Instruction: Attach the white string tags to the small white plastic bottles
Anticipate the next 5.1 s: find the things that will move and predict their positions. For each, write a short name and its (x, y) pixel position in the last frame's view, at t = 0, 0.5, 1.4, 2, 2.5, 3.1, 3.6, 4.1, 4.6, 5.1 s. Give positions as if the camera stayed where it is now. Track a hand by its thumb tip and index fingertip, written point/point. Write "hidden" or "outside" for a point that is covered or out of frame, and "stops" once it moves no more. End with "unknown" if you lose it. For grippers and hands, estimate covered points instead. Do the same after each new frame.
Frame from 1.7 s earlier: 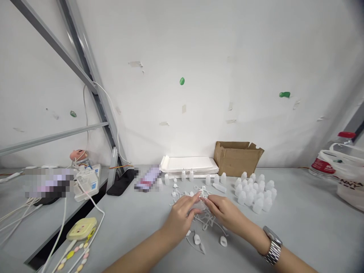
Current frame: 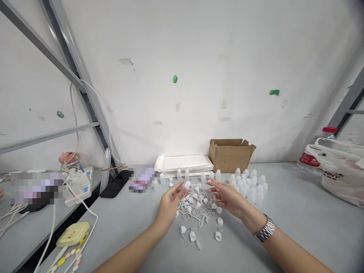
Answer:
small white plastic bottle: (185, 187) (186, 189) (193, 195) (194, 196) (193, 195) (193, 194) (194, 198) stops
white string tag: (188, 184) (188, 184) (197, 193) (197, 194) (197, 194) (196, 192) (199, 196) stops
left hand: (185, 190)/(184, 181) (186, 189)/(185, 183) (195, 199)/(194, 190) (196, 200)/(194, 190) (195, 200)/(193, 190) (194, 198)/(193, 189) (196, 203)/(194, 192) stops
right hand: (209, 179)/(207, 183) (205, 186)/(204, 189) (205, 184)/(206, 191) (204, 187)/(207, 194) (204, 185)/(207, 194) (204, 185)/(203, 190) (205, 187)/(207, 192) stops

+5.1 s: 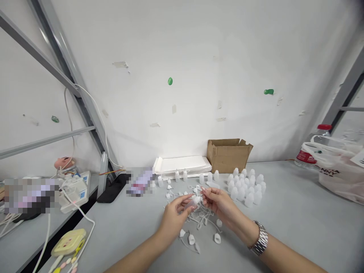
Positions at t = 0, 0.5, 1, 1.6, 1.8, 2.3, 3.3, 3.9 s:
small white plastic bottle: (193, 201) (195, 202) (196, 202) (195, 202) (194, 201) (195, 201) (197, 193) (190, 175)
white string tag: (198, 199) (199, 200) (199, 199) (198, 200) (198, 199) (198, 198) (201, 186) (190, 170)
right hand: (203, 190)/(205, 196) (202, 189)/(204, 197) (202, 191)/(205, 201) (201, 191)/(202, 200) (209, 184)/(202, 187) (201, 190)/(201, 197) (205, 179)/(204, 184) (191, 167)/(190, 171)

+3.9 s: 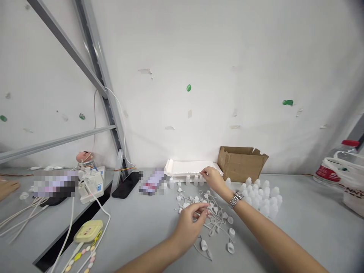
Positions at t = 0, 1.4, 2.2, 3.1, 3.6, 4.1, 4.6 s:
small white plastic bottle: hidden (215, 188) (209, 194) (204, 200) (204, 204) stops
white string tag: hidden (196, 200) (195, 200) (201, 192) (199, 197) stops
left hand: (208, 210)/(211, 205) (198, 207)/(192, 206) (193, 196)/(192, 200) (197, 195)/(199, 188) (199, 197)/(197, 191) (202, 200)/(199, 194) (199, 197)/(198, 192)
right hand: (202, 172)/(201, 176) (213, 189)/(214, 188) (208, 197)/(206, 194) (204, 204)/(204, 204) (204, 207)/(205, 206) (208, 210)/(204, 211) (200, 204)/(201, 212)

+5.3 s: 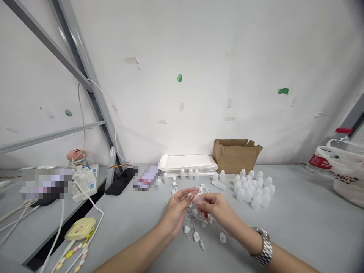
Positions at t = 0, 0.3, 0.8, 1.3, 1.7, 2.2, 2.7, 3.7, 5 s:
left hand: (194, 194)/(193, 189) (192, 191)/(191, 187) (191, 190)/(192, 187) (192, 190)/(195, 188) (188, 186)/(195, 186) (193, 192)/(197, 187) (191, 191)/(195, 190) (194, 190)/(199, 191) (194, 192)/(196, 188)
right hand: (194, 200)/(198, 211) (194, 197)/(194, 202) (197, 206)/(193, 199) (193, 199)/(194, 205) (198, 196)/(195, 204) (201, 203)/(194, 198) (200, 202)/(192, 196) (193, 201)/(197, 206) (202, 199)/(199, 196)

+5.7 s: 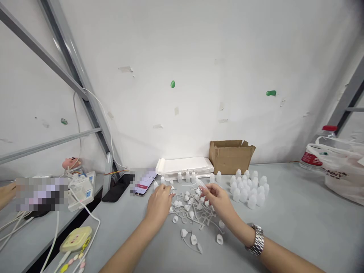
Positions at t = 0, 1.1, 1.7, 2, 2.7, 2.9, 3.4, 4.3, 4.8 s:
small white plastic bottle: (201, 185) (192, 199) (193, 197) (193, 197) (194, 199) (194, 198) (193, 202) (194, 201) (192, 197)
white string tag: (172, 193) (183, 191) (185, 194) (187, 196) (187, 197) (187, 197) (188, 197) (187, 195) (186, 194)
left hand: (171, 193)/(173, 188) (180, 188)/(182, 188) (183, 190)/(184, 190) stops
right hand: (200, 185)/(202, 192) (193, 202)/(191, 199) (196, 201)/(194, 196) (196, 202)/(194, 197) (194, 203)/(196, 204) (194, 201)/(195, 205) (195, 196)/(191, 210) (196, 193)/(196, 203) (196, 193)/(196, 206)

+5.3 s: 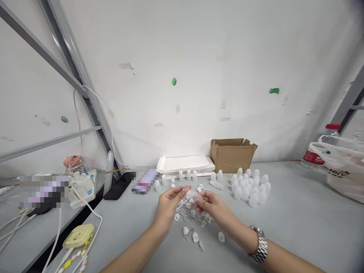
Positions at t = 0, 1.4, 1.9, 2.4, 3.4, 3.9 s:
white string tag: (189, 193) (189, 195) (188, 194) (190, 184) (187, 191) (187, 193)
left hand: (186, 190)/(186, 187) (187, 190)/(187, 189) (186, 190)/(185, 190) (179, 184)/(184, 182) (180, 188)/(180, 185) (179, 188)/(178, 184)
right hand: (195, 196)/(197, 200) (195, 195)/(193, 204) (194, 197)/(196, 208) (199, 190)/(197, 200) (194, 196)/(196, 202) (201, 206)/(188, 201)

